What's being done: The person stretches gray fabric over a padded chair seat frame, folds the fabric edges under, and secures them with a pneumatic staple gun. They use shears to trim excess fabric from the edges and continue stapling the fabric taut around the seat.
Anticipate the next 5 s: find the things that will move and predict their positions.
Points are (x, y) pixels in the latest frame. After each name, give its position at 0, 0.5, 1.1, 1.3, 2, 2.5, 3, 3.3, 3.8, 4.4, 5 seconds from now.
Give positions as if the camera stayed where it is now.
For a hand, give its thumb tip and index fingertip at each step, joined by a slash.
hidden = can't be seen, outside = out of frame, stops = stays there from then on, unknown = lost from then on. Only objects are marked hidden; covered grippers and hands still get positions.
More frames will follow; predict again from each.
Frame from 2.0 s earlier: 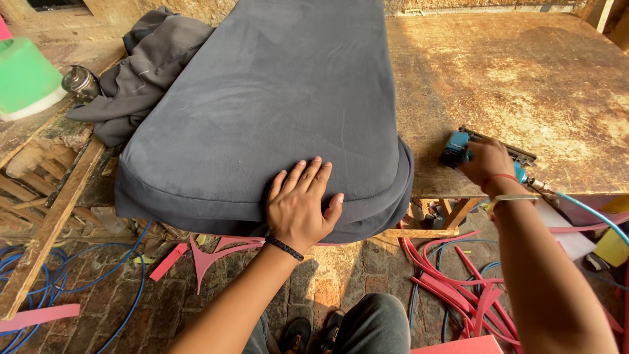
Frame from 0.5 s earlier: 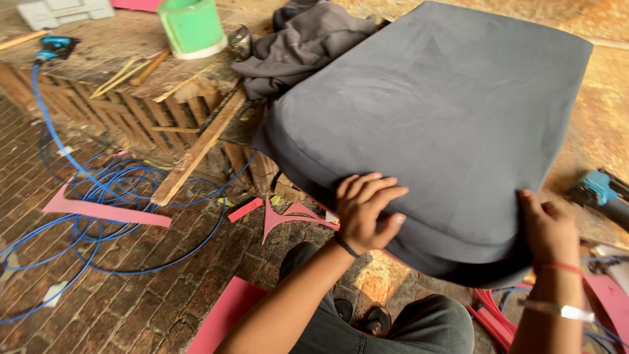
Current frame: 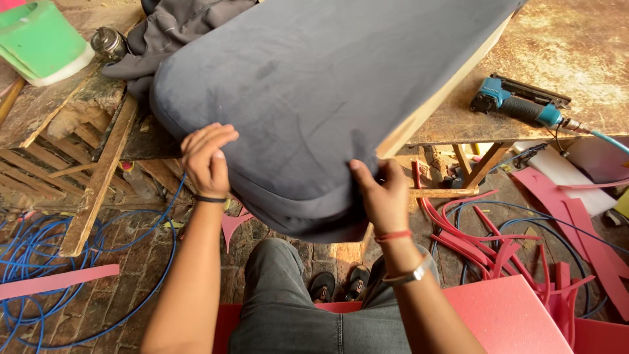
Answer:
gray fabric-covered chair seat: (319, 93) (327, 81) (326, 87) (326, 88) (328, 93) (325, 104) (328, 96) (334, 92) (346, 77) (337, 88) (333, 91)
blue pneumatic staple gun: (518, 102) (518, 102) (518, 102) (518, 102) (518, 102) (518, 102) (518, 102) (518, 102) (519, 105) (428, 183) (410, 196)
left hand: (222, 148)/(234, 133) (326, 139)/(312, 103) (363, 136)/(348, 99) (364, 135)/(349, 98) (367, 142)/(363, 108) (377, 151)/(376, 115) (377, 150)/(377, 115) (376, 161)/(376, 116) (376, 166)/(382, 112) (371, 169)/(382, 112) (370, 157)/(378, 118)
right hand: (354, 163)/(371, 172) (418, 89)/(423, 88) (431, 80)/(433, 83) (426, 86)/(433, 86) (378, 175)/(371, 183) (377, 186)/(367, 194) (388, 154)/(381, 169) (386, 163)/(381, 176) (469, 121)/(521, 83) (415, 199)/(418, 182) (400, 213)/(401, 193)

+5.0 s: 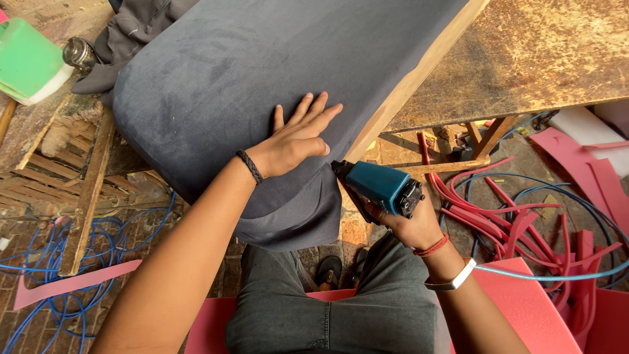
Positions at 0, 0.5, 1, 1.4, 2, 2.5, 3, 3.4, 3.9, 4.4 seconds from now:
gray fabric-covered chair seat: (270, 84) (257, 84) (229, 116) (236, 114) (236, 109) (246, 110) (256, 101) (257, 97) (266, 93) (264, 92)
blue pneumatic staple gun: (378, 189) (365, 79) (324, 66) stops
left hand: (326, 151)/(337, 105) (303, 174)/(293, 138) (273, 231)/(263, 163) (291, 224)/(281, 159) (308, 221)/(302, 146) (308, 219)/(305, 144) (311, 215)/(310, 139) (324, 213)/(326, 129) (325, 209)/(329, 124) (329, 204)/(334, 121)
right hand: (369, 208)/(371, 186) (346, 124)/(353, 52) (366, 87)/(373, 97) (326, 212)/(319, 206) (375, 212)/(368, 192) (347, 194)/(347, 176) (364, 177)/(350, 170) (356, 157)/(342, 164) (346, 170)/(347, 183) (339, 165)/(329, 167)

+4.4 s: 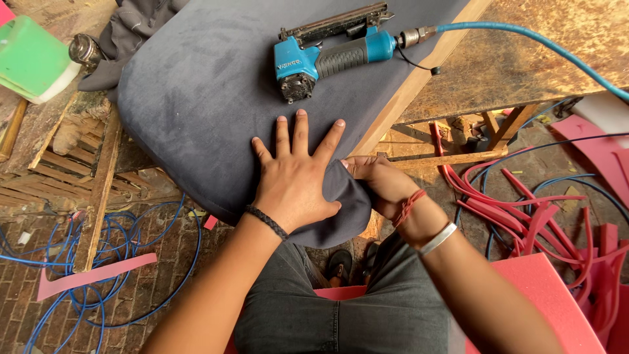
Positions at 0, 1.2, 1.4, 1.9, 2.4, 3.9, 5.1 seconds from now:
gray fabric-covered chair seat: (265, 88) (257, 81) (259, 78) (256, 90) (248, 116) (269, 91) (272, 78)
blue pneumatic staple gun: (332, 56) (332, 56) (332, 56) (332, 56) (332, 56) (332, 56) (352, 64)
left hand: (335, 206)/(339, 119) (326, 197)/(338, 118) (326, 198)/(337, 116) (328, 199)/(335, 116) (332, 199)/(336, 122) (363, 176)/(363, 167) (368, 163)/(365, 163)
right hand: (345, 164)/(335, 166) (368, 165)/(364, 176) (372, 159)/(358, 158) (362, 163)/(359, 139) (316, 217)/(324, 197) (354, 187)/(351, 179) (327, 94)/(337, 30)

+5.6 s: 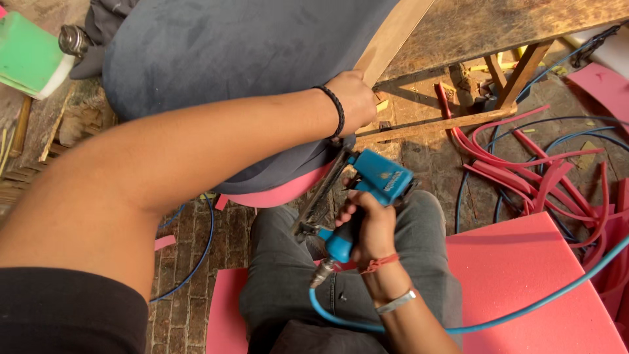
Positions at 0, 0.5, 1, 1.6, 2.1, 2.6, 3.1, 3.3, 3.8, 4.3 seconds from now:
gray fabric-covered chair seat: (241, 59) (248, 56) (248, 55) (237, 88) (237, 95) (239, 100) (246, 101) (249, 102) (244, 92) (243, 24)
blue pneumatic staple gun: (359, 197) (344, 192) (363, 178) (366, 199) (357, 188) (332, 203) (320, 205) (320, 207) (320, 209) (422, 46)
left hand: (338, 132)/(348, 125) (342, 128)/(347, 121) (350, 121)/(360, 115) (320, 208)/(311, 171) (318, 211)/(314, 183) (303, 217)/(296, 198) (291, 218)/(288, 204) (295, 221)/(294, 206) (299, 221)/(297, 215) (322, 148)/(300, 97)
right hand: (355, 192)/(347, 183) (340, 181)/(332, 180) (355, 167)/(349, 168) (350, 207)/(357, 197) (345, 199)/(347, 181) (328, 225)/(329, 216) (312, 227)/(323, 214) (305, 231)/(314, 217) (310, 230)/(318, 219) (423, 75)/(442, 23)

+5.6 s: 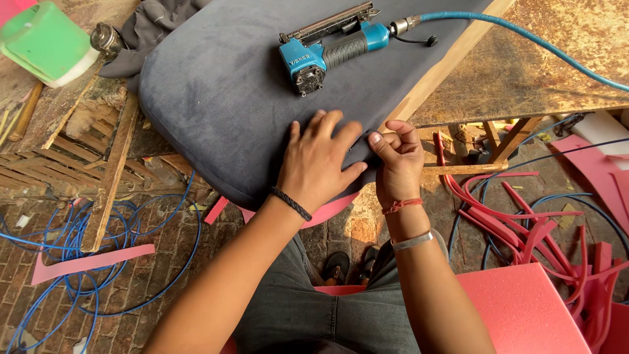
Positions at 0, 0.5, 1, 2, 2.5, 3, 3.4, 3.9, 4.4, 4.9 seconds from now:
gray fabric-covered chair seat: (290, 79) (284, 82) (292, 77) (288, 76) (281, 78) (277, 81) (333, 39) stops
blue pneumatic staple gun: (332, 51) (332, 51) (332, 51) (401, 221) (384, 215) (398, 230) (375, 156) (231, 84) (236, 92) (237, 88)
strip of metal staples: hidden hidden hidden hidden hidden hidden hidden (84, 110) (147, 105) (138, 116)
left hand: (363, 169)/(353, 129) (361, 156)/(353, 149) (362, 152)/(368, 92) (358, 154)/(383, 82) (356, 154)/(382, 82) (354, 148)/(379, 81) (328, 127)/(343, 111) (207, 122)/(210, 116) (168, 111)/(159, 111) (162, 140)/(164, 138)
right hand: (375, 136)/(388, 123) (367, 143)/(370, 143) (378, 114)/(382, 105) (391, 223)/(392, 227) (374, 220)/(365, 202) (392, 234)/(378, 209) (370, 163)/(355, 141) (224, 81)/(223, 72) (237, 90)/(237, 81) (236, 98)/(237, 79)

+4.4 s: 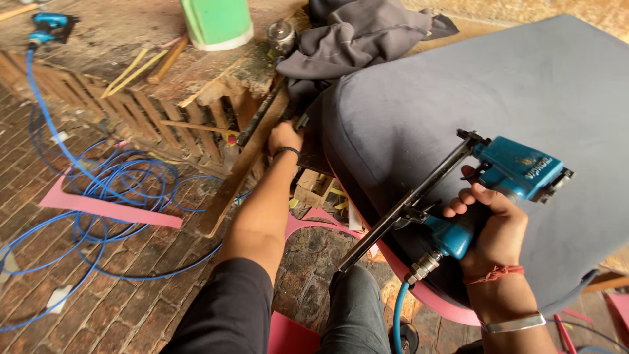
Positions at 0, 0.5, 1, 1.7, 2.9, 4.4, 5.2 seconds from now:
gray fabric-covered chair seat: (482, 143) (482, 143) (482, 143) (482, 143) (413, 153) (410, 149) (414, 164)
blue pneumatic staple gun: (482, 192) (486, 189) (549, 298) outside outside outside outside
strip of metal staples: (301, 123) (338, 152) (563, 299) hidden hidden hidden hidden
left hand: (301, 129)/(292, 124) (317, 168)/(316, 166) (451, 263)/(449, 252) (537, 325)/outside (524, 265)/(580, 211) (503, 273)/(509, 275) (494, 311)/(530, 269)
right hand: (477, 186)/(465, 172) (477, 196)/(463, 168) (550, 326)/(526, 263) outside/(595, 350) outside/(531, 332) outside/(509, 330) outside/(512, 341)

